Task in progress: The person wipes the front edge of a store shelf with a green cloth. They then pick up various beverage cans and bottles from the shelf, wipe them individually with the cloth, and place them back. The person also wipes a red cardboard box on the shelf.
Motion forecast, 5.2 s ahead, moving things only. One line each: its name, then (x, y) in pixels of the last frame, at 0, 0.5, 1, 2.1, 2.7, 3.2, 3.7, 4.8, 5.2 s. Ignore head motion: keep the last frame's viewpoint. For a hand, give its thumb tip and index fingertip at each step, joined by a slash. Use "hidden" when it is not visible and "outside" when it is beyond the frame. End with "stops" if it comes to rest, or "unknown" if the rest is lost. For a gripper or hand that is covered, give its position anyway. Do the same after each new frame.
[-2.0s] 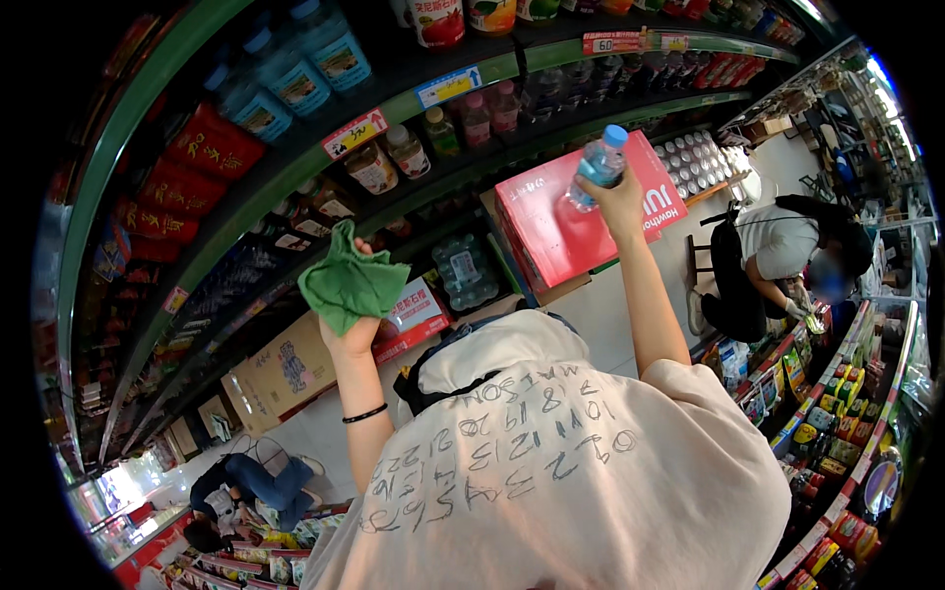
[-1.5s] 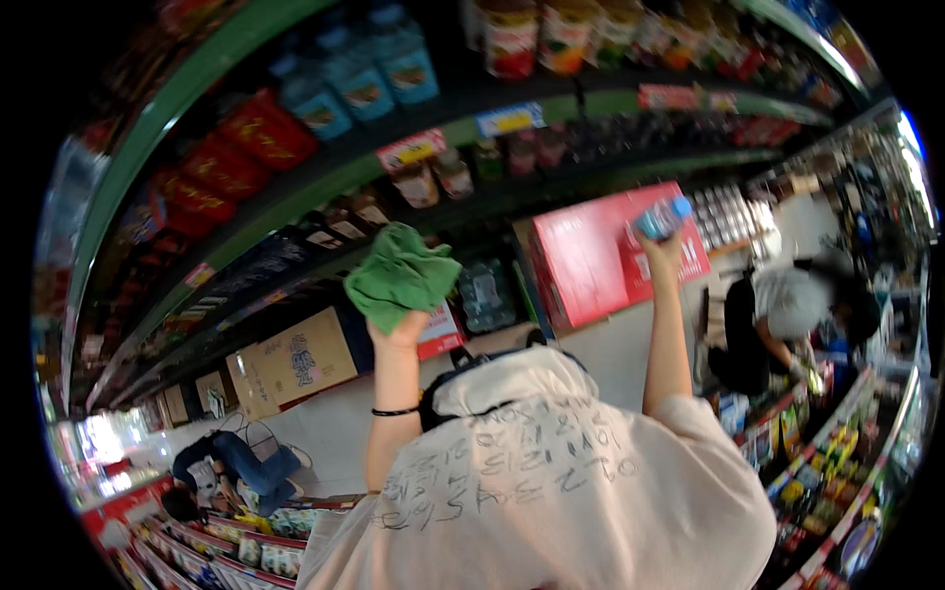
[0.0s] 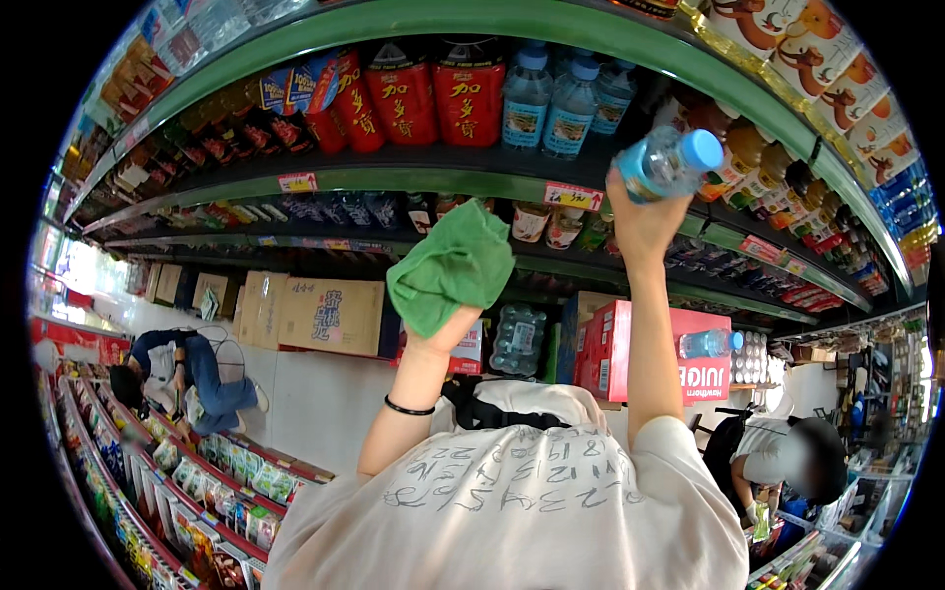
green cloth: (450, 267) (495, 268) (504, 282) (532, 263) (579, 299) (611, 253) (571, 300) (573, 340) (553, 336)
small blue-label water bottle: (664, 164) (569, 266) (553, 281) (557, 287) (608, 331) (650, 327) (616, 364) (730, 371) (725, 368)
left hand: (419, 252)/(456, 223) (483, 250)/(517, 229) (489, 245)/(545, 236) (548, 233)/(542, 221) (593, 289)/(603, 266) (547, 222)/(621, 242) (580, 277)/(588, 284) (556, 295)/(588, 312) (536, 296)/(574, 310)
right hand: (611, 172)/(668, 153) (559, 319)/(548, 266) (543, 327)/(578, 280) (535, 325)/(572, 280) (567, 393)/(539, 355) (650, 383)/(586, 370) (569, 404)/(584, 369) (697, 371)/(720, 362) (694, 376)/(720, 360)

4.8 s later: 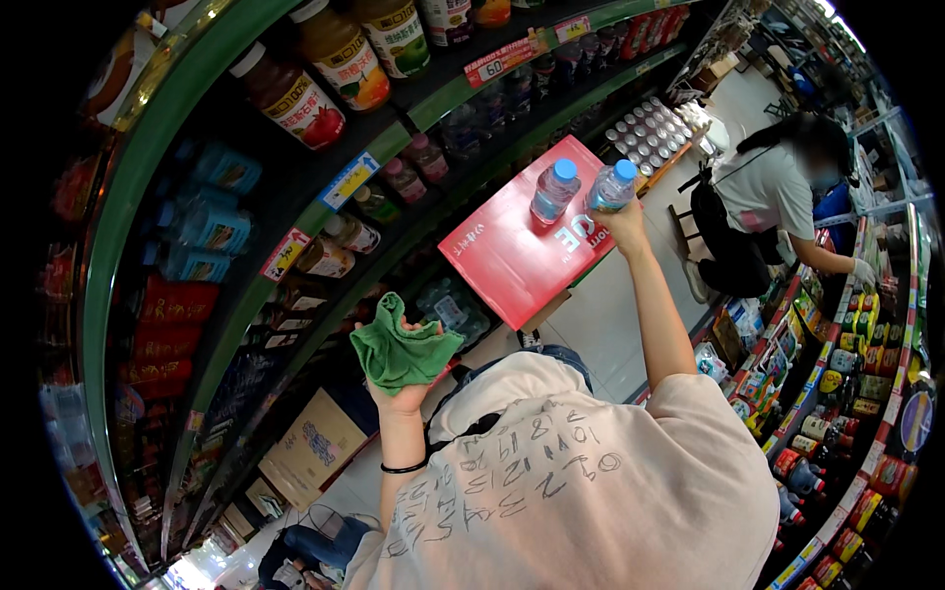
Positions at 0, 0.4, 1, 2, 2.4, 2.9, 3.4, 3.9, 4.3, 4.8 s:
green cloth: (403, 347) (396, 351) (360, 376) (306, 394) (316, 373) (318, 423) (299, 398) (306, 422) (297, 395) (321, 382)
small blue-label water bottle: (222, 165) (222, 165) (222, 165) (297, 325) (331, 384) (351, 444) (319, 406) (339, 443) (325, 413) (326, 388)
left hand: (358, 328)/(387, 318) (356, 338)/(390, 316) (325, 378)/(345, 347) (280, 420)/(286, 380) (331, 378)/(303, 337) (321, 423)/(310, 385) (288, 382)/(276, 370) (301, 419)/(299, 372) (283, 378)/(285, 346) (330, 373)/(312, 355)
right hand: (588, 213)/(604, 182) (591, 219)/(602, 181) (309, 218)/(296, 179) (313, 335)/(292, 270) (376, 404)/(349, 335) (385, 459)/(364, 428) (367, 416)/(341, 368) (397, 474)/(365, 443) (375, 440)/(353, 389) (374, 422)/(343, 362)

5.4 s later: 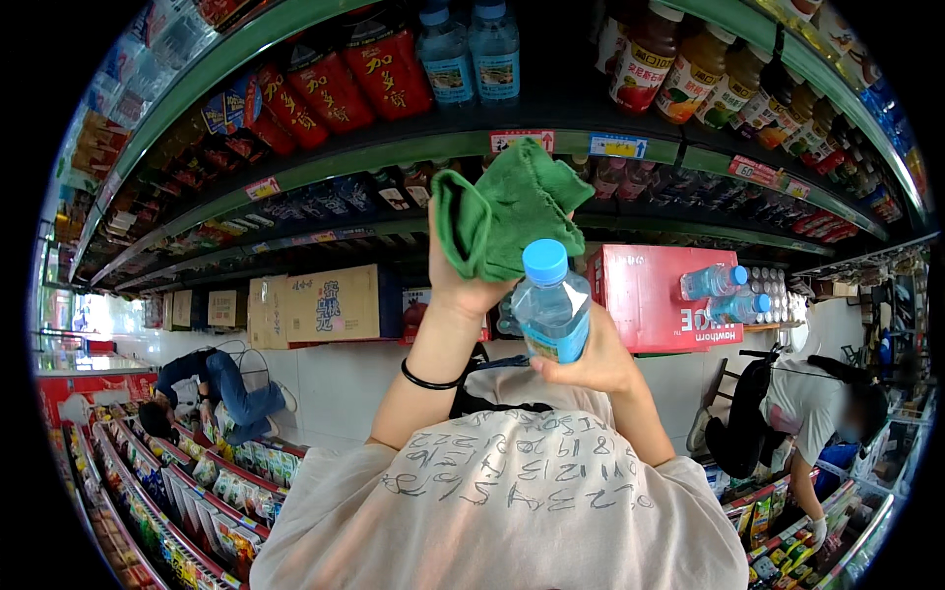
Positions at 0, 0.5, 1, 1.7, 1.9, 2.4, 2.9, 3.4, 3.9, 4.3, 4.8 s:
green cloth: (509, 206) (543, 280) (481, 268) (407, 309) (409, 307) (397, 305) (384, 314) (396, 316) (395, 318) (396, 313) (437, 286)
small blue-label water bottle: (551, 305) (561, 315) (526, 288) (566, 199) (575, 150) (566, 83) (557, 38) (543, 33) (541, 24) stops
left hand: (437, 185)/(525, 168) (540, 234)/(560, 239) (480, 240)/(505, 237) (386, 290)/(395, 284) (387, 286)/(399, 283) (377, 287)/(386, 278) (362, 296)/(370, 288) (374, 296)/(384, 293) (371, 298)/(381, 293) (376, 289)/(387, 285) (425, 258)/(436, 257)
right hand: (536, 365)/(537, 299) (538, 343)/(566, 287) (519, 332)/(537, 272) (602, 203)/(570, 198) (592, 170)/(583, 152) (549, 109)/(574, 85) (547, 45)/(566, 20) (540, 31)/(548, 13) (521, 40)/(552, 9) (535, 45)/(568, 17) (765, 284)/(777, 269)

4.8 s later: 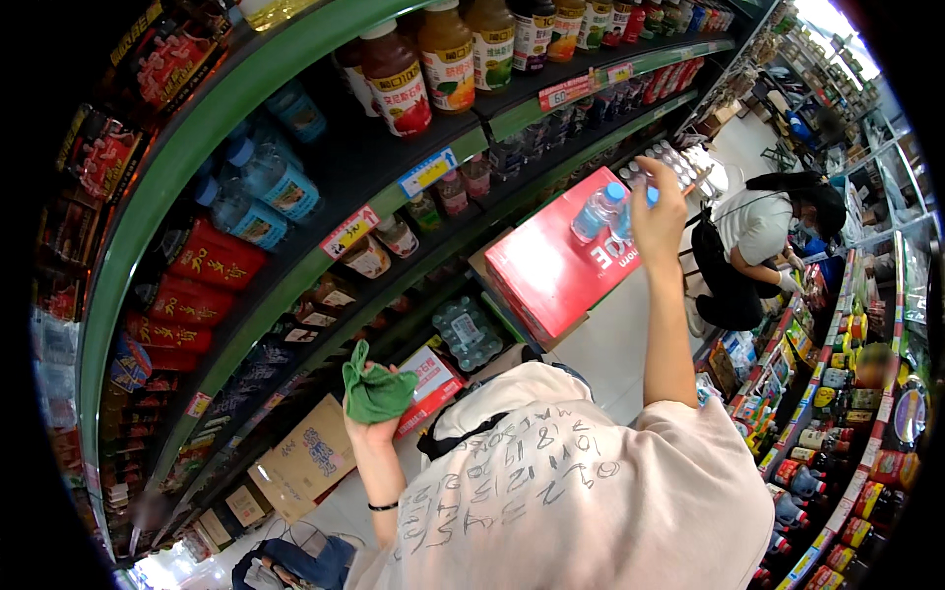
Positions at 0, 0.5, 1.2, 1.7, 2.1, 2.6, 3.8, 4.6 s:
green cloth: (376, 386) (407, 382) (379, 424) (369, 456) (365, 443) (369, 431) (378, 432) (364, 452)
small blue-label water bottle: (598, 212) (598, 212) (598, 212) (598, 212) (598, 212) (598, 212) (432, 191) (328, 131)
small blue-label water bottle: (629, 217) (653, 220) (345, 151) (320, 124) (309, 136) (304, 129) stops
left hand: (352, 371)/(358, 365) (379, 368)/(391, 358) (353, 420)/(361, 407) (345, 457)/(343, 447) (342, 442)/(344, 433) (342, 426)/(345, 417) (354, 428)/(361, 421) (338, 453)/(338, 444)
right hand: (642, 182)/(644, 161) (667, 208)/(682, 193) (346, 144)/(344, 103) (285, 101)/(291, 65) (269, 114)/(276, 79) (285, 117)/(319, 83) (428, 227)/(446, 174) (341, 174)/(364, 135)

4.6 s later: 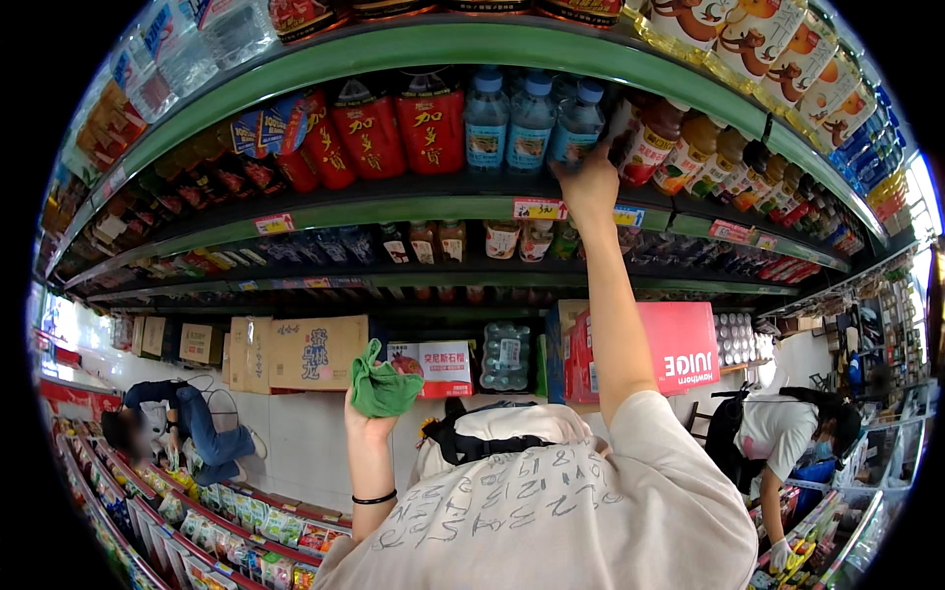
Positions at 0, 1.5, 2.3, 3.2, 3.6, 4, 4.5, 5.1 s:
green cloth: (382, 383) (378, 388) (378, 385) (347, 391) (347, 361) (346, 346) (390, 348) (360, 356)
small blue-label water bottle: (529, 127) (529, 127) (529, 127) (540, 136) (582, 244) (504, 378) (398, 346) (399, 393)
left hand: (358, 367)/(367, 360) (357, 373)/(365, 365) (354, 370)/(364, 361) (321, 376)/(336, 359) (309, 351)/(347, 315) (307, 340)/(343, 305) (386, 329)/(383, 307) (353, 324)/(362, 310)
right hand: (554, 164)/(591, 152) (537, 134)/(589, 107) (581, 119)/(593, 79) (515, 146)/(559, 109) (622, 256)/(619, 213) (512, 361)/(492, 364) (395, 390)/(407, 344) (386, 411)/(381, 376)

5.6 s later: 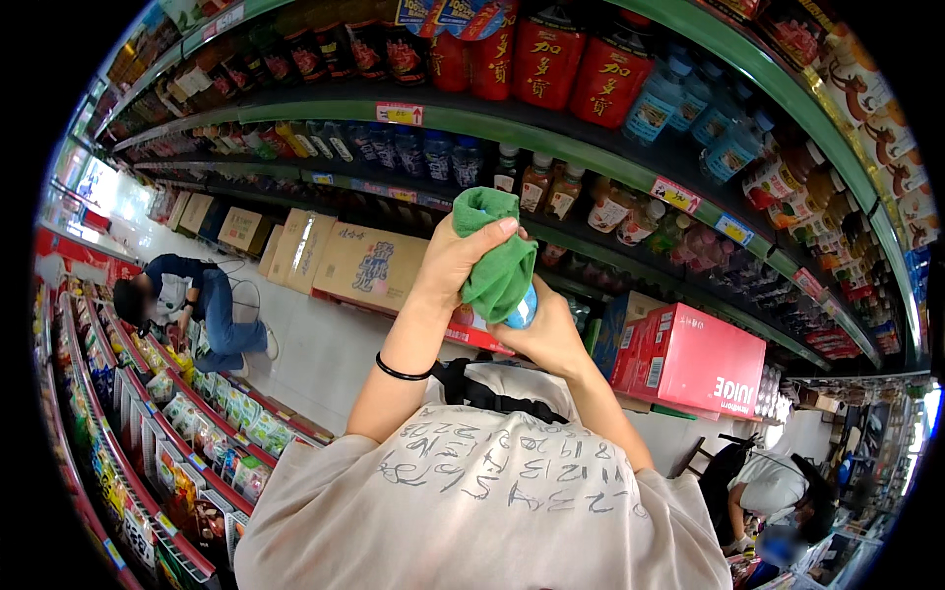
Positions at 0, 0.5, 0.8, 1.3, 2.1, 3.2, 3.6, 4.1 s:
green cloth: (496, 255) (488, 232) (513, 259) (506, 273) (424, 309) stops
small blue-label water bottle: (512, 292) (524, 297) (537, 299) (554, 311) (706, 139) (692, 121) stops
left hand: (512, 224)/(511, 214) (448, 201)/(529, 196) (510, 219)/(529, 219) (511, 243)/(543, 249) (405, 288)/(422, 279) (412, 296)/(429, 286) (405, 297)/(422, 288) (413, 291)/(429, 287)
right hand: (494, 326)/(510, 288) (543, 350)/(494, 317) (526, 337)/(546, 302) (553, 365)/(528, 314) (691, 148)/(720, 143) (665, 140)/(709, 144) (712, 155)/(750, 169) (701, 157)/(731, 157)

